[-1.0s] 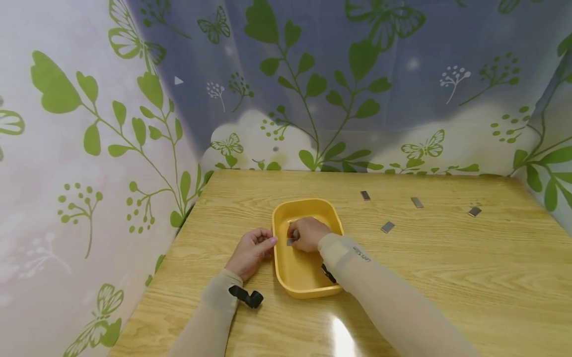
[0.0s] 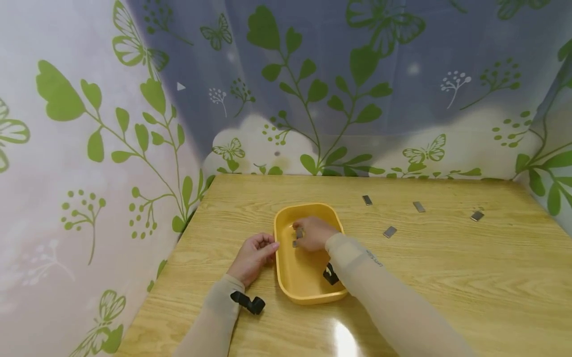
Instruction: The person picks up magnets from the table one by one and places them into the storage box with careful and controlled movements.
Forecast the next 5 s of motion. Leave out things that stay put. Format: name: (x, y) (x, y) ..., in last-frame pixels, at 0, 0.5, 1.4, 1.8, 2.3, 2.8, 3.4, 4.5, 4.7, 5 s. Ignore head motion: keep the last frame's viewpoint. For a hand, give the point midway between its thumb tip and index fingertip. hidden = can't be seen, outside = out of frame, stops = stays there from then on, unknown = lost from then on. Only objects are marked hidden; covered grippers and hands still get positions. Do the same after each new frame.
yellow plastic storage box: (309, 254) (309, 254) (317, 251) (329, 244) stops
small gray rectangular magnet: (296, 244) (321, 234) stops
left hand: (279, 240) (275, 233) (285, 244) (300, 236) (302, 235) (301, 237) (300, 233) (301, 223) stops
right hand: (295, 231) (333, 215) (343, 244) (354, 249) (357, 249) (356, 250) (356, 247) (390, 221) (387, 223) (384, 225)

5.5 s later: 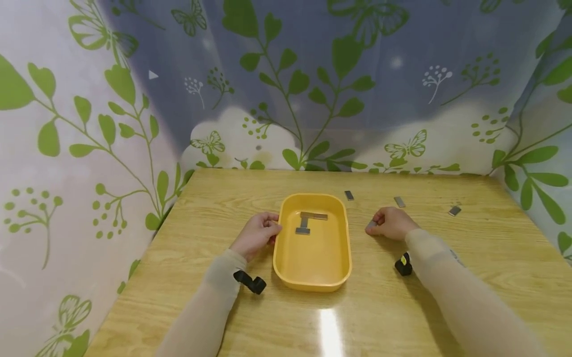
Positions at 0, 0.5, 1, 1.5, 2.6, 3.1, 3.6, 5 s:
right hand: (366, 224) (366, 225) (368, 225) (367, 225) (369, 231) (371, 230) (371, 229) (370, 237)

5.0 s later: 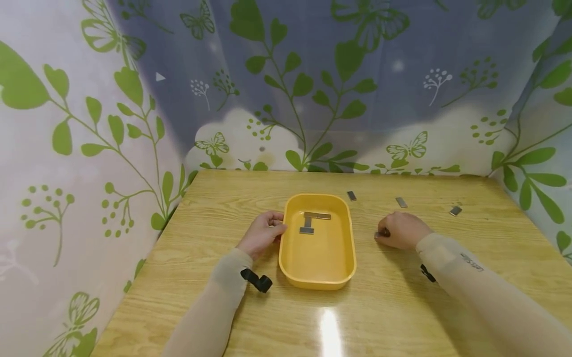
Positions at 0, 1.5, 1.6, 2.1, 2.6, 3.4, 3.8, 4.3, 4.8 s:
right hand: (373, 236) (314, 211) (310, 213) (313, 223) (319, 226) stops

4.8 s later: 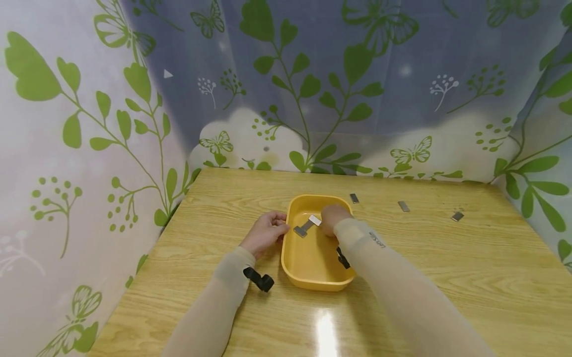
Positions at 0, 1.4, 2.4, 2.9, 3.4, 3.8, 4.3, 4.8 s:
small gray rectangular magnet: (300, 232) (306, 254) (304, 239) stops
L-shaped cluster of gray magnets: (314, 220) (308, 235) (310, 222) stops
right hand: (325, 224) (320, 232) (322, 221) (336, 210) (371, 211) (357, 201) (353, 195) (348, 197)

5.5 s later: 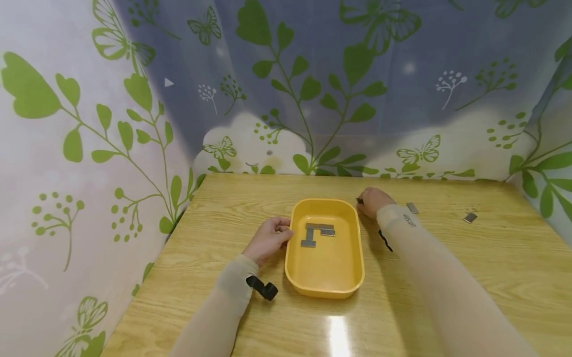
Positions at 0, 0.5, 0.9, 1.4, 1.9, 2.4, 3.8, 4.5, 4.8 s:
small dark gray rectangular magnet: (360, 201) (360, 207) (365, 221) (382, 248) (388, 256) (390, 255) (390, 259) stops
left hand: (293, 226) (293, 225) (294, 225) (294, 225) (293, 227) (291, 245) stops
right hand: (355, 203) (356, 210) (364, 225) (376, 244) (383, 250) (389, 250) (388, 258) stops

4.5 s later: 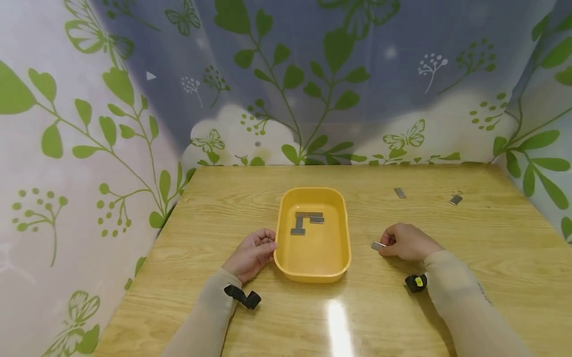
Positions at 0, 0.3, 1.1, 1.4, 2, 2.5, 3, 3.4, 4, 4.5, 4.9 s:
small dark gray rectangular magnet: (378, 246) (377, 247) (384, 241) (384, 242) (382, 242) (373, 228) (357, 219) (350, 219) (322, 221) (296, 226) (292, 233)
right hand: (376, 246) (376, 246) (376, 240) (377, 242) (375, 243) (368, 229) (353, 221) (346, 221) (319, 223) (300, 225) (294, 231)

